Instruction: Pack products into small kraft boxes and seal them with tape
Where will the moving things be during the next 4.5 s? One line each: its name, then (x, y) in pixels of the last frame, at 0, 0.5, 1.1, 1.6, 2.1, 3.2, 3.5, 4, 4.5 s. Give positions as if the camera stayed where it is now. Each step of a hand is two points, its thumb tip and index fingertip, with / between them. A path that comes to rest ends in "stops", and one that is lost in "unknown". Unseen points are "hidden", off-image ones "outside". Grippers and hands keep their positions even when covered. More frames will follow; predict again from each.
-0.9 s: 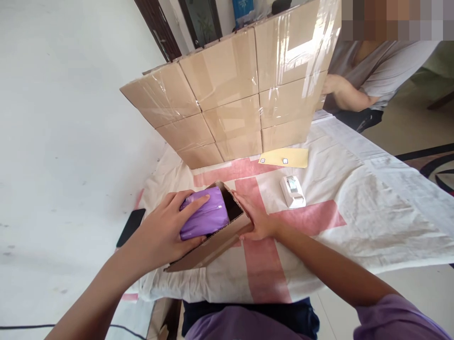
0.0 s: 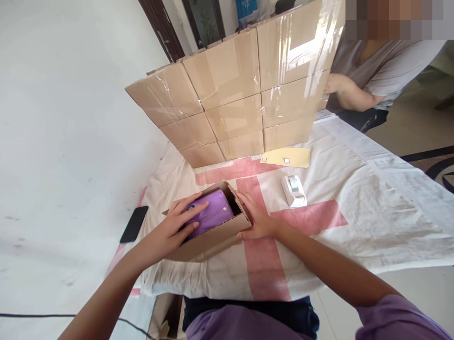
small kraft box: (209, 231) (205, 224) (204, 225) (200, 228) (203, 230) (214, 215) (205, 212) stops
left hand: (197, 220)/(210, 204) (157, 224)/(160, 211) (174, 242)/(162, 225) (181, 231)/(169, 210) (185, 236)/(194, 222) (212, 222)/(208, 203) (301, 242)/(300, 208) (301, 207)/(288, 174) (302, 208)/(289, 174)
right hand: (238, 240)/(235, 191) (237, 241)/(236, 192) (234, 233)/(227, 210) (218, 216)/(219, 182) (226, 219)/(222, 213) (305, 192)/(301, 195) (296, 192)/(298, 197) (297, 190)/(301, 198) (302, 196)/(303, 203)

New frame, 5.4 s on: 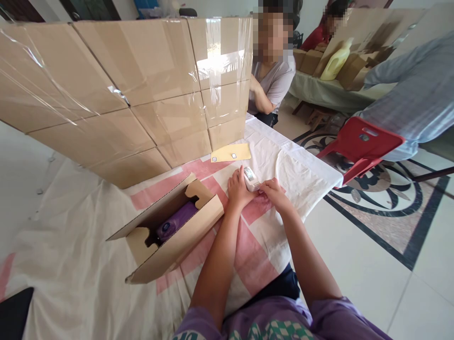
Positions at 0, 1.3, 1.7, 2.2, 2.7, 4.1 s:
piece of clear tape: hidden hidden hidden hidden (262, 189) (153, 239)
left hand: (257, 190)/(241, 166) (257, 187)/(243, 167) (258, 189)/(243, 166) (258, 189)/(242, 167) (259, 191)/(243, 167) (137, 243)/(135, 239)
right hand: (259, 185)/(261, 191) (255, 184)/(263, 193) (258, 186)/(262, 194) (257, 187)/(262, 194) (261, 188)/(267, 194) (209, 198)/(201, 182)

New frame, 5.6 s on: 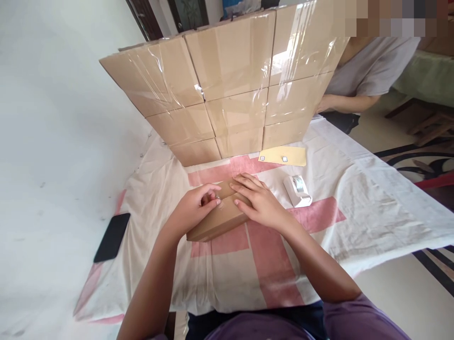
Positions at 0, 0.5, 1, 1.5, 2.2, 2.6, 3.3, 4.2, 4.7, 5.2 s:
small kraft box: (220, 212) (217, 212) (216, 212) (216, 211) (220, 209) (218, 204) (217, 205) (214, 202) stops
small white label sticker: (284, 159) (284, 159) (284, 159) (284, 159) (284, 159) (284, 159) (289, 153) (255, 202) (252, 198) (252, 199)
left hand: (218, 199)/(222, 193) (215, 193)/(218, 187) (219, 197)/(222, 189) (221, 199)/(222, 190) (218, 193)/(215, 182) (232, 220)/(225, 196) (225, 221)/(223, 204) (220, 218)/(221, 198) stops

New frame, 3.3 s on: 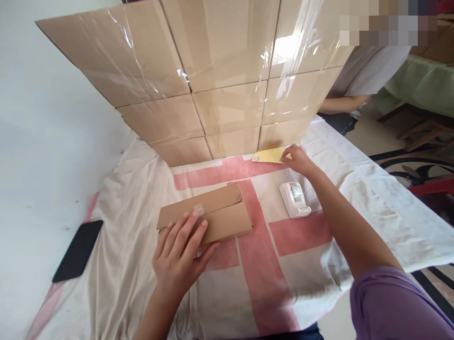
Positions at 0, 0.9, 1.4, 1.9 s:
small white label sticker: (287, 157) (251, 214) (249, 209) (248, 210)
left hand: (212, 239)/(209, 221) (206, 235)/(207, 214) stops
right hand: (280, 156)/(284, 160) (247, 216)/(249, 216) (244, 213)/(245, 206) (246, 213)/(238, 207)

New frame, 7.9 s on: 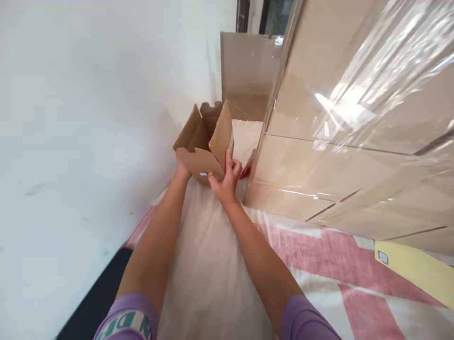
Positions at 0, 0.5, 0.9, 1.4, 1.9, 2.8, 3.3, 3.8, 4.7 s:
kraft box with notched flaps: (206, 144) outside hidden outside outside outside outside outside outside
small white label sticker: (204, 174) hidden hidden hidden hidden hidden outside hidden hidden
right hand: (208, 174)/(228, 150) outside/(309, 312) outside outside outside outside outside outside outside

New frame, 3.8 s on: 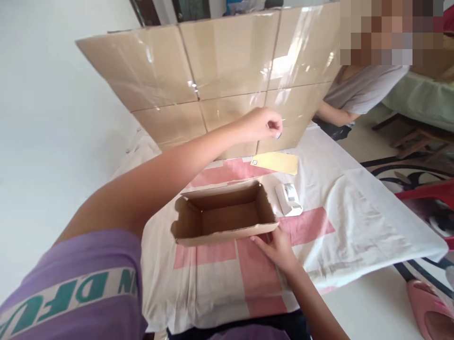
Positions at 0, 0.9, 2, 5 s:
kraft box with notched flaps: (224, 214) (219, 225) (219, 225) (218, 216)
small white label sticker: (278, 135) (270, 164) stops
white printed product pouch: hidden (271, 186) (163, 188) (221, 217)
left hand: (270, 137)/(272, 138) (260, 161)/(256, 160) (170, 287)/(141, 230) unknown
right hand: (253, 235)/(258, 216) (280, 228)/(279, 200) (256, 214)/(250, 202) (244, 240)/(232, 236)

